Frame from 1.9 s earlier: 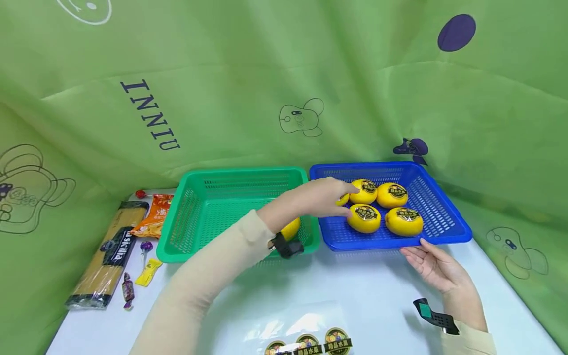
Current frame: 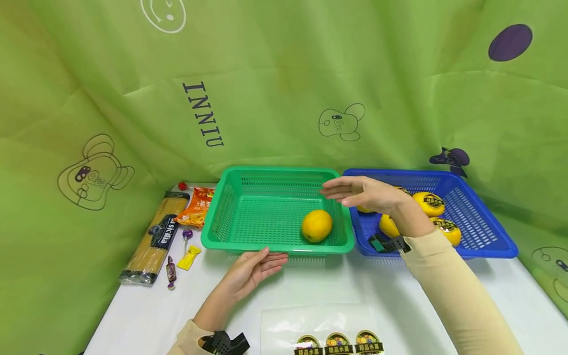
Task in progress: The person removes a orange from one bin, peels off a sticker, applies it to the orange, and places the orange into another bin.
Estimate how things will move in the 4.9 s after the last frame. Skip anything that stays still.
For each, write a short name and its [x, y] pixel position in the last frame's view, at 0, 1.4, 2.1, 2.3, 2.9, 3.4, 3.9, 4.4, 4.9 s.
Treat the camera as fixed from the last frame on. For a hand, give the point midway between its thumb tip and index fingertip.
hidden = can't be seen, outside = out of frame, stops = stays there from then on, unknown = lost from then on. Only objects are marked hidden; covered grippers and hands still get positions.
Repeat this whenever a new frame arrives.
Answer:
orange: [317, 226] [308, 210] [339, 272] [328, 293] [321, 284] [320, 287] stops
left hand: [276, 253] [276, 254] [275, 251] [276, 251] [276, 251] [282, 261] [292, 315] [302, 342] [302, 341]
right hand: [333, 196] [307, 209] [343, 271] [331, 289] [323, 281] [322, 284] [325, 289] [338, 291] [315, 343]

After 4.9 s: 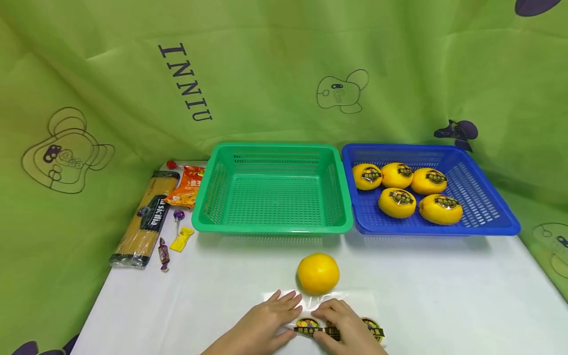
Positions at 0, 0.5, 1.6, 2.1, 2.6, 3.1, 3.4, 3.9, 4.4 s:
round black and gold sticker: [307, 328] [307, 328] [306, 335] [306, 334] [305, 342] [322, 306] [323, 307] [324, 294] [323, 275]
left hand: [299, 324] [300, 325] [302, 327] [301, 325] [302, 329] [301, 327] [309, 312] [315, 298] [314, 280]
right hand: [312, 326] [310, 330] [310, 334] [309, 333] [309, 340] [329, 305] [329, 305] [333, 296] [332, 274]

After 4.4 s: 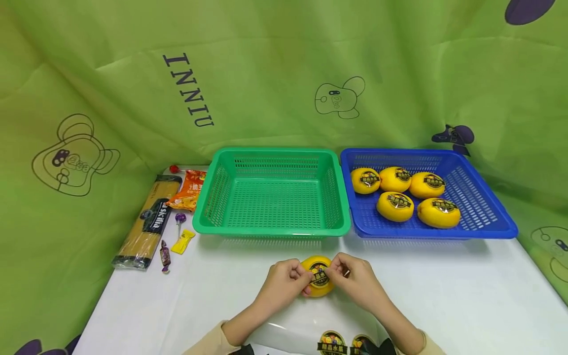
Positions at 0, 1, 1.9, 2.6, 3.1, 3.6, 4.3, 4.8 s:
orange: [318, 276] [318, 276] [317, 277] [331, 272] [379, 200] [380, 198] [374, 208] [372, 211]
round black and gold sticker: [319, 275] [319, 275] [319, 275] [331, 269] [381, 195] [383, 192] [378, 202] [375, 206]
left hand: [311, 281] [321, 272] [317, 276] [331, 271] [379, 202] [381, 196] [377, 207] [374, 205]
right hand: [329, 275] [324, 270] [343, 262] [458, 241] stops

